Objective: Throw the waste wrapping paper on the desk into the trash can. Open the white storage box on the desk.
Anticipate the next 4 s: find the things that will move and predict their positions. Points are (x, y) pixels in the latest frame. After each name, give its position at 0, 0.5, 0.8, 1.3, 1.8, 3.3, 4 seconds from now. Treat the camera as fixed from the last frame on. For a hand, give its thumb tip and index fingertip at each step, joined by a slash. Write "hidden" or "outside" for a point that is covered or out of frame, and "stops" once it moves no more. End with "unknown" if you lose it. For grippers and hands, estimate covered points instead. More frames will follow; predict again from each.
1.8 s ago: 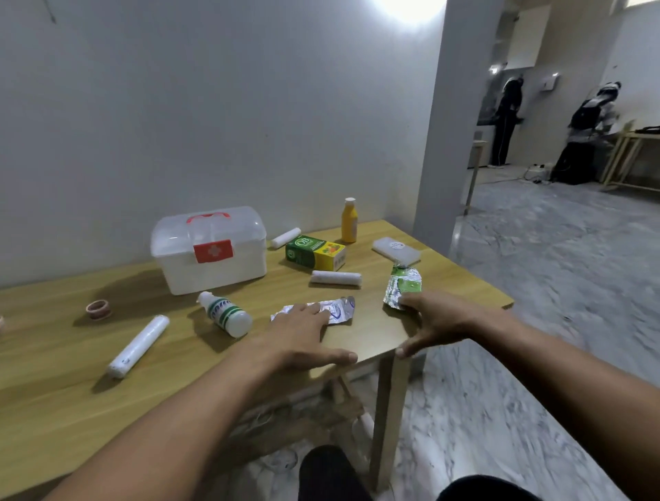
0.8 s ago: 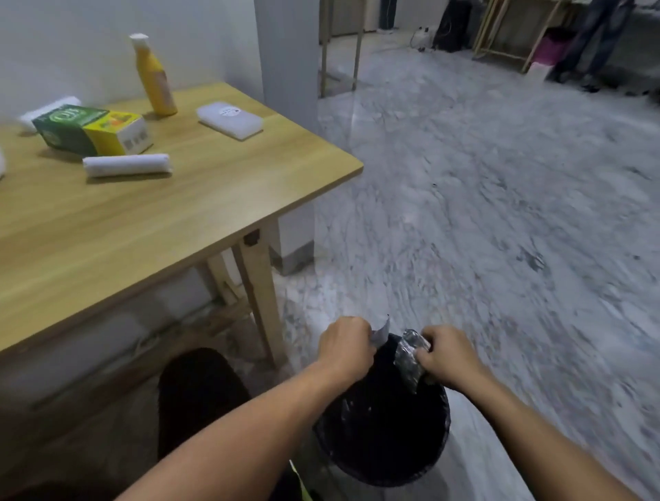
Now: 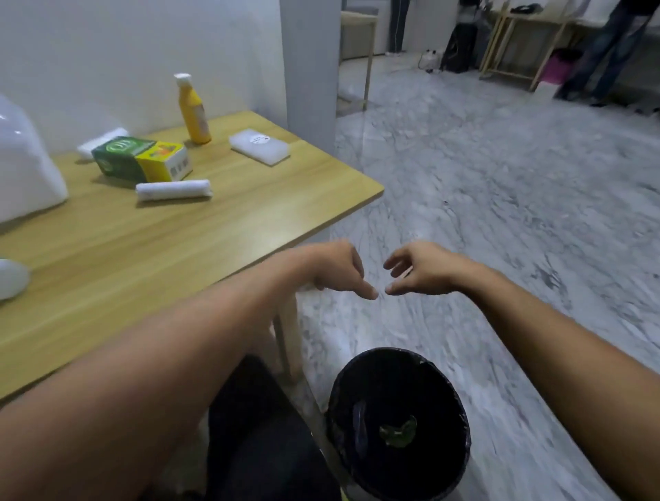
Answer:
white storage box with red latch: (19, 170) (19, 170) (19, 170) (19, 170) outside outside outside
left hand: (380, 292)/(360, 283) (144, 170)/(140, 171) outside outside outside outside outside
right hand: (383, 292)/(384, 268) (213, 173)/(209, 139) (36, 150)/(24, 115) outside outside outside outside

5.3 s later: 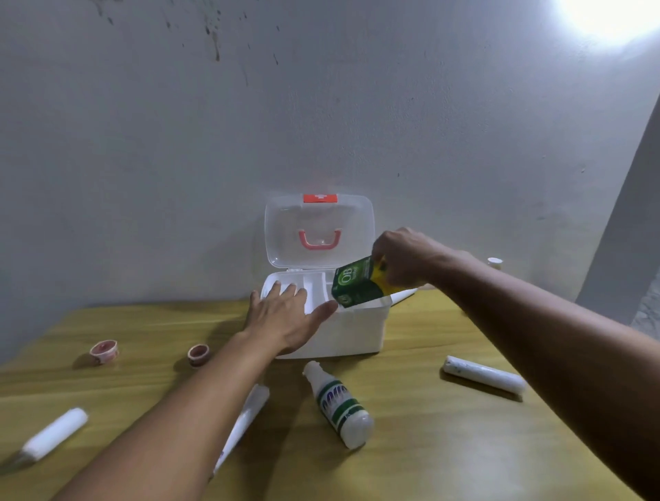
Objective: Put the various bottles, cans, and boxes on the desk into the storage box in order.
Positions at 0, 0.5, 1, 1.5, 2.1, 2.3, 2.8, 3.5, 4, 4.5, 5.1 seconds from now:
green and yellow carton: (366, 280) (339, 297) (356, 306) (356, 306) (356, 306) (356, 306) (356, 306) (356, 306) hidden hidden hidden
flat translucent plastic case: (559, 339) (559, 339) (564, 339) (568, 340) (506, 307) (436, 277) (345, 292) (344, 298) stops
white bottle with green stripes: (338, 405) (338, 405) (338, 405) (338, 405) (338, 405) (338, 405) (338, 405) (338, 405) (341, 410) (384, 299) (338, 295)
left hand: (334, 301)/(304, 291) (335, 308)/(303, 297) (366, 302)/(336, 270) (440, 346)/(414, 299) (405, 307)/(385, 276) (346, 290)/(330, 283) (335, 298)/(320, 293) (339, 295)/(328, 277) (310, 311)/(316, 289) (304, 314)/(306, 313) (305, 317)/(312, 298)
right hand: (388, 272)/(381, 266) (345, 303)/(339, 292) (419, 284)/(418, 271) (575, 360)/(576, 352) (517, 320)/(508, 297) (453, 287)/(441, 267) (363, 297)/(347, 281) (401, 305)/(402, 298) (321, 400)/(347, 397) (375, 299)/(377, 289) (331, 298)/(341, 291)

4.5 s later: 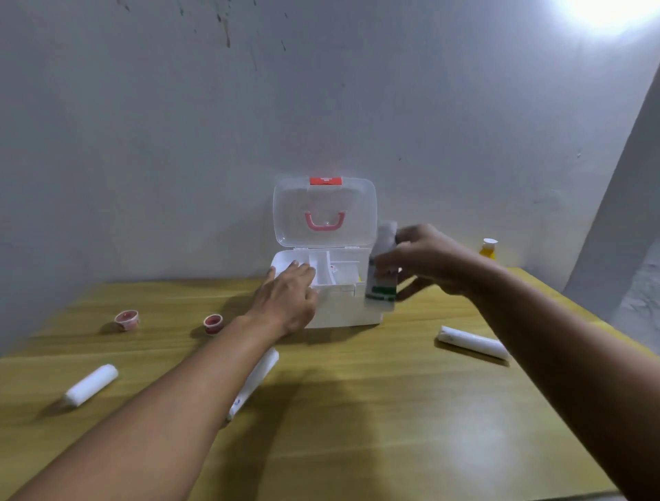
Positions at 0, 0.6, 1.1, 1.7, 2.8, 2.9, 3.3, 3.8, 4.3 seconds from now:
white bottle with green stripes: (383, 269) (341, 270) stops
yellow bottle with white cap: (487, 251) (487, 251) (487, 251) (485, 269) (373, 271) stops
white gauze roll: (473, 343) (473, 343) (473, 343) (473, 343) (473, 343) (473, 343) (479, 344) (448, 316) (422, 292)
left hand: (310, 285)/(311, 285) (311, 289)/(318, 273) (354, 303)/(352, 271) (397, 312)/(396, 265) (335, 282)/(320, 267) (334, 283)/(319, 267) (352, 275)/(338, 241) (342, 260)/(343, 264) (338, 261)/(335, 274)
right hand: (375, 269)/(377, 261) (335, 273)/(344, 267) (404, 237)/(408, 235) (489, 253)/(485, 245) (369, 265)/(369, 253) (377, 264)/(380, 253) (446, 337)/(439, 326) (404, 278)/(399, 271) (406, 274)/(393, 264)

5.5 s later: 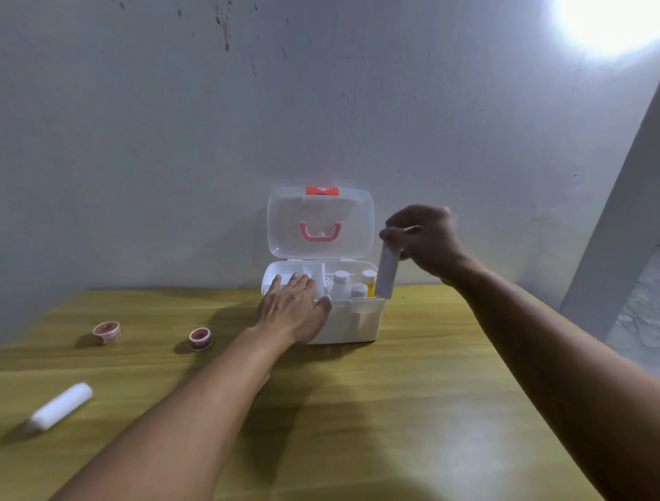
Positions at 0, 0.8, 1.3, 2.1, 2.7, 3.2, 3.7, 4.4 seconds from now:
white gauze roll: (388, 269) (379, 282) (372, 293) hidden hidden hidden hidden hidden
long white gauze roll: (237, 404) (237, 404) (237, 404) (237, 404) (234, 408) (200, 392) (119, 392) (293, 265)
left hand: (322, 294)/(311, 280) (317, 298)/(311, 284) (318, 297)/(311, 284) (296, 302)/(295, 272) (275, 388)/(243, 373) (210, 383)/(199, 384) (122, 397)/(120, 397) (297, 270)/(294, 259)
right hand: (382, 232)/(387, 224) (375, 265)/(383, 263) (383, 288)/(368, 285) (361, 305)/(361, 291) (336, 327)/(348, 272) (333, 340)/(349, 279) (335, 339)/(349, 281) (347, 327)/(357, 287)

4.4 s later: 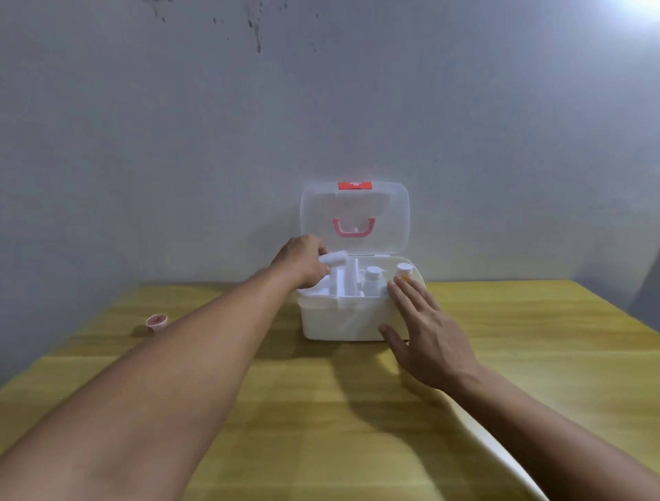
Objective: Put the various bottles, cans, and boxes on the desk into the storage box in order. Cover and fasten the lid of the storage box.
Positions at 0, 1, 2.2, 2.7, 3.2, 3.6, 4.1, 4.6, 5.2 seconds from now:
long white gauze roll: (326, 260) (348, 273) stops
red tape roll with white rim: hidden hidden (234, 332) (270, 287) (326, 282) (324, 289) (325, 285) stops
pink tape roll: (157, 323) (157, 323) hidden (263, 288) (292, 286) (315, 284) hidden hidden hidden
left hand: (329, 265)/(326, 254) (322, 254)/(313, 262) (239, 344)/(229, 312) (275, 294)/(278, 286) (311, 285)/(331, 261) (313, 282)/(321, 270) (328, 288)/(322, 300) (339, 280)/(333, 272) (355, 272)/(331, 253)
right hand: (381, 324)/(391, 282) (385, 327)/(395, 284) (314, 338)/(306, 285) (384, 326)/(402, 277) (387, 328)/(410, 280) (387, 329)/(407, 283) (386, 331)/(406, 283) (386, 321)/(406, 281) (366, 224)/(375, 197)

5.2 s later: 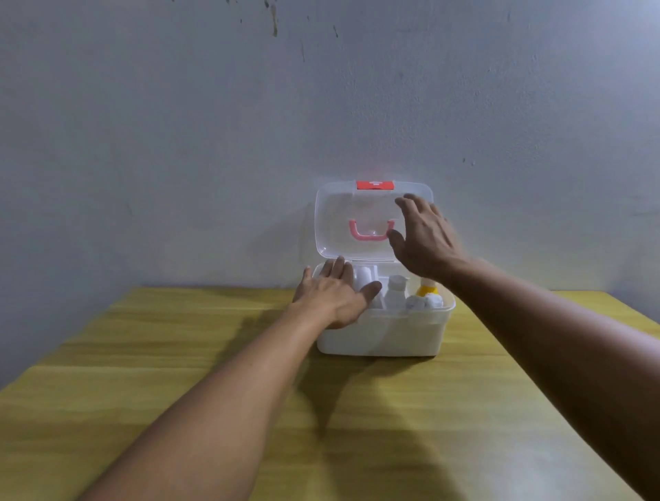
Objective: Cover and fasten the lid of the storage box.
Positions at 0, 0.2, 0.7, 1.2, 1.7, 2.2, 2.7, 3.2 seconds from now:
white storage box with red latch: (379, 307) (379, 307) (383, 305) (378, 308) (379, 307) (377, 304) (375, 289) (373, 284)
left hand: (377, 282)/(348, 259) (378, 283)/(350, 263) (374, 268)/(341, 238) (344, 253)/(342, 241) (379, 325)/(354, 259) (358, 332)/(355, 260) (353, 310)/(352, 251) (352, 302)/(351, 243)
right hand: (389, 229)/(399, 198) (391, 212)/(399, 174) (390, 189)/(392, 181) (401, 311)/(402, 304) (397, 322)/(411, 261) (410, 327)/(411, 262) (405, 306)/(405, 250) (403, 299)/(402, 245)

